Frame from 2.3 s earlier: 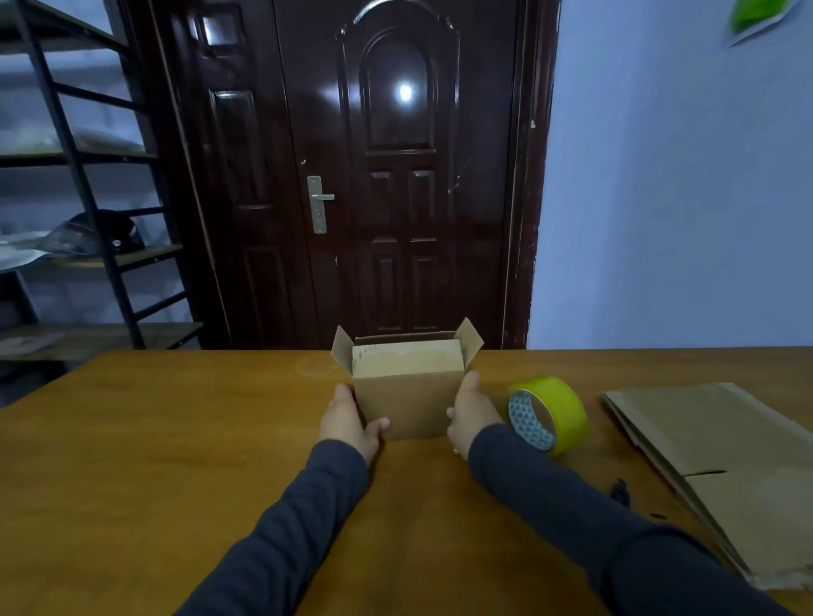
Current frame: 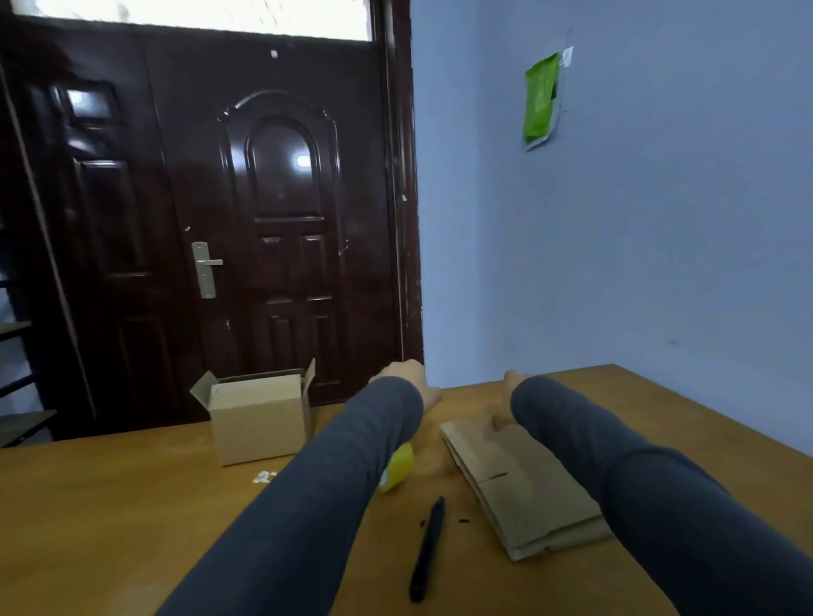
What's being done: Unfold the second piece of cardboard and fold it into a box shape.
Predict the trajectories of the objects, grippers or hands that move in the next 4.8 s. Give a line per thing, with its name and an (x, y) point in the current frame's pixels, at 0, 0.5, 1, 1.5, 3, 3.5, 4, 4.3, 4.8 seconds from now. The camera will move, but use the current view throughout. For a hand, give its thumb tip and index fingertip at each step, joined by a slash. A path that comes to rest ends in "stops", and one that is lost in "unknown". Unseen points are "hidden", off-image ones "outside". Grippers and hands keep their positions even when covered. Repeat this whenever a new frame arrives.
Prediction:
foldable brown cardboard carton: (521, 480) (514, 449) (508, 422) (386, 348) (295, 435) (277, 444) (272, 450) stops

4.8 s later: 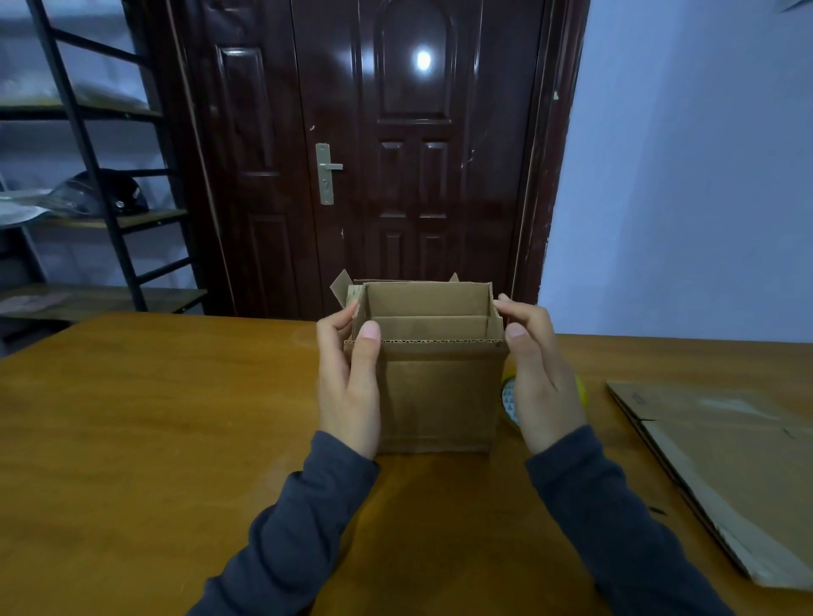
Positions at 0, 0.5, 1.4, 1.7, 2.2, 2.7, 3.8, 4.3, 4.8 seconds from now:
foldable brown cardboard carton: (432, 371) (436, 370) (456, 373) (454, 373) (441, 372) (436, 368) (434, 378) (429, 391) (417, 397)
left hand: (374, 323)/(367, 301) (373, 339)/(365, 309) (398, 351)/(396, 321) (393, 351)/(410, 345) (376, 335)/(400, 351) (377, 325)/(391, 316) (379, 333)/(391, 317) (351, 315)/(376, 305) (355, 345)/(374, 330)
right hand: (518, 326)/(491, 303) (503, 356)/(504, 323) (525, 316)/(506, 301) (520, 319)/(517, 273) (504, 323)/(501, 270) (507, 332)/(498, 280) (486, 330)/(470, 316) (496, 317)/(465, 313) (479, 347)/(458, 328)

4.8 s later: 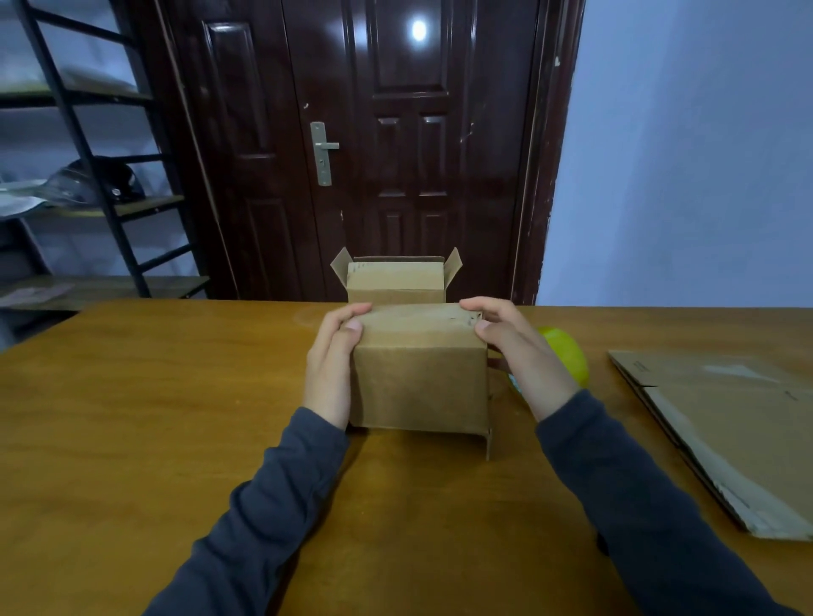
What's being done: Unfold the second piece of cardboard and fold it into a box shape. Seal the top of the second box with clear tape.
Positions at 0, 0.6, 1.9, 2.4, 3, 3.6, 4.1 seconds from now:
foldable brown cardboard carton: (419, 368) (409, 392) (438, 387) (479, 395) (485, 409) (469, 411) (455, 409)
yellowish roll of clear tape: (559, 359) (559, 359) (575, 303) (565, 262) (509, 321) (476, 322) (464, 320)
left hand: (356, 320)/(375, 304) (346, 337)/(366, 321) (384, 342)/(387, 331) (421, 357)/(420, 347) (444, 363)/(444, 361) (405, 323)/(424, 362) (405, 323)/(417, 352)
right hand: (480, 317)/(458, 300) (454, 346)/(447, 334) (581, 307)/(574, 313) (631, 251)/(558, 295) (522, 295)/(534, 274) (494, 315)/(509, 264) (473, 314)/(526, 249)

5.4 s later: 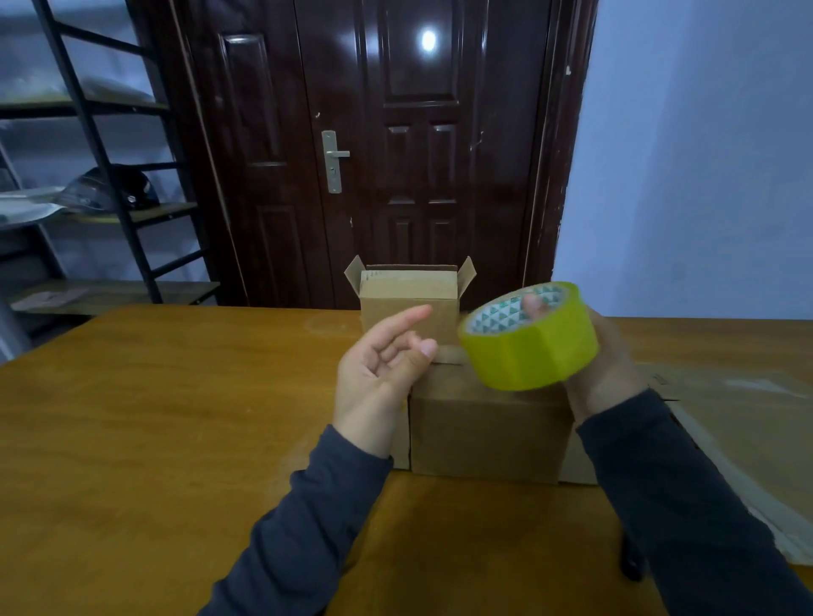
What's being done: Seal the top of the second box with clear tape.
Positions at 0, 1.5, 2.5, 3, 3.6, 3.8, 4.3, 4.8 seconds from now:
yellowish roll of clear tape: (528, 337) (497, 323) (475, 330) (493, 346) (483, 335) (479, 334) (446, 318) (469, 324)
left hand: (436, 345)/(427, 305) (457, 374)/(450, 374) (421, 328)/(407, 329) (403, 328)/(425, 356) (420, 356)/(430, 387) (417, 352)/(424, 388) (392, 348)/(399, 378) (413, 355)/(416, 380)
right hand: (523, 294)/(519, 300) (493, 312)/(487, 291) (489, 335)/(493, 274) (501, 336)/(514, 283) (502, 331)/(500, 308) (485, 337)/(495, 292) (477, 330)/(478, 292) (471, 335)/(479, 329)

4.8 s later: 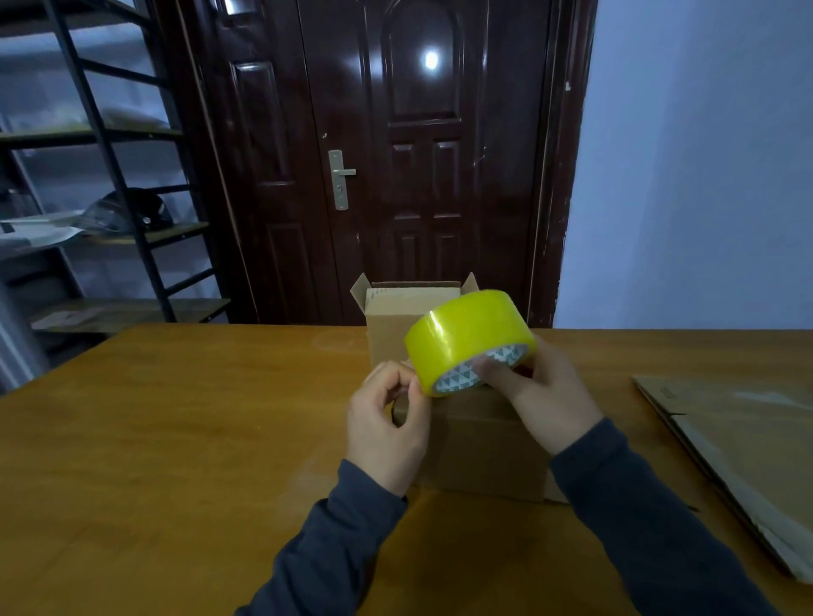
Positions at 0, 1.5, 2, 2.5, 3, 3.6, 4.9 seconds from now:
foldable brown cardboard carton: (483, 442) (483, 442) (483, 442) (483, 442) (453, 442) (463, 440) (479, 438)
yellowish roll of clear tape: (470, 342) (472, 345) (459, 338) (459, 338) (458, 338) (462, 341) (614, 370)
left hand: (417, 373)/(420, 398) (379, 367)/(373, 389) (379, 386)/(376, 396) (380, 408)/(387, 403) (374, 349)/(398, 361) (454, 422)/(406, 352) (458, 429)/(409, 365)
right hand: (472, 352)/(480, 347) (489, 340)/(489, 333) (474, 338)/(479, 345) (472, 339)/(475, 341) (453, 350)/(475, 345) (472, 342)/(476, 324) (654, 356)/(657, 336)

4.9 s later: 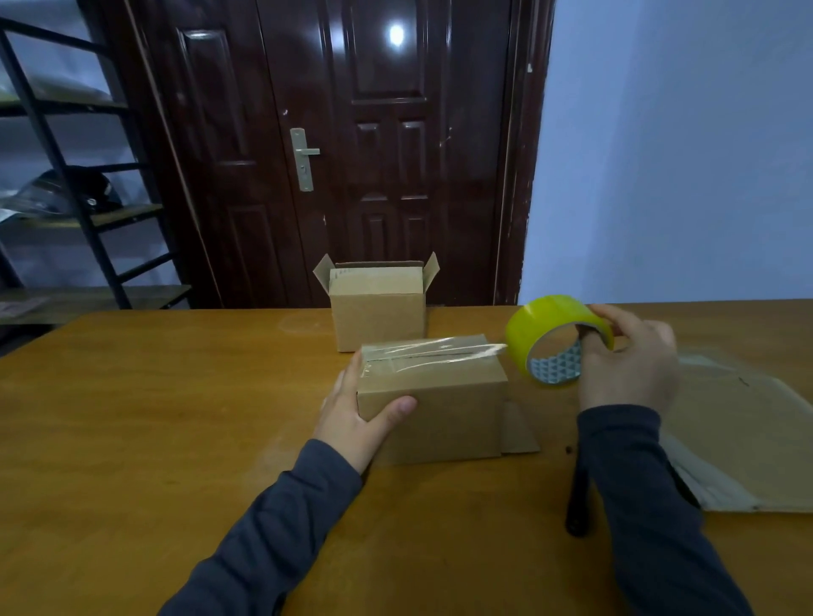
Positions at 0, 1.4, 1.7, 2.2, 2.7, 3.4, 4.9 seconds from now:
yellowish roll of clear tape: (559, 339) (525, 379) (521, 383) (525, 390) stops
black utility knife: (579, 495) (579, 495) (579, 495) (579, 495) (579, 495) (642, 446) (639, 448)
left hand: (415, 397)/(372, 342) (456, 294)/(435, 282) (496, 333)/(448, 319) (478, 319)/(445, 323) (467, 319)/(439, 327) (489, 335)/(456, 340) (483, 351)/(465, 316)
right hand: (593, 325)/(596, 307) (557, 385)/(569, 331) (555, 391)/(568, 336) (559, 391)/(568, 326) (618, 379)/(665, 322) (590, 458)/(643, 427) (625, 439)/(620, 402)

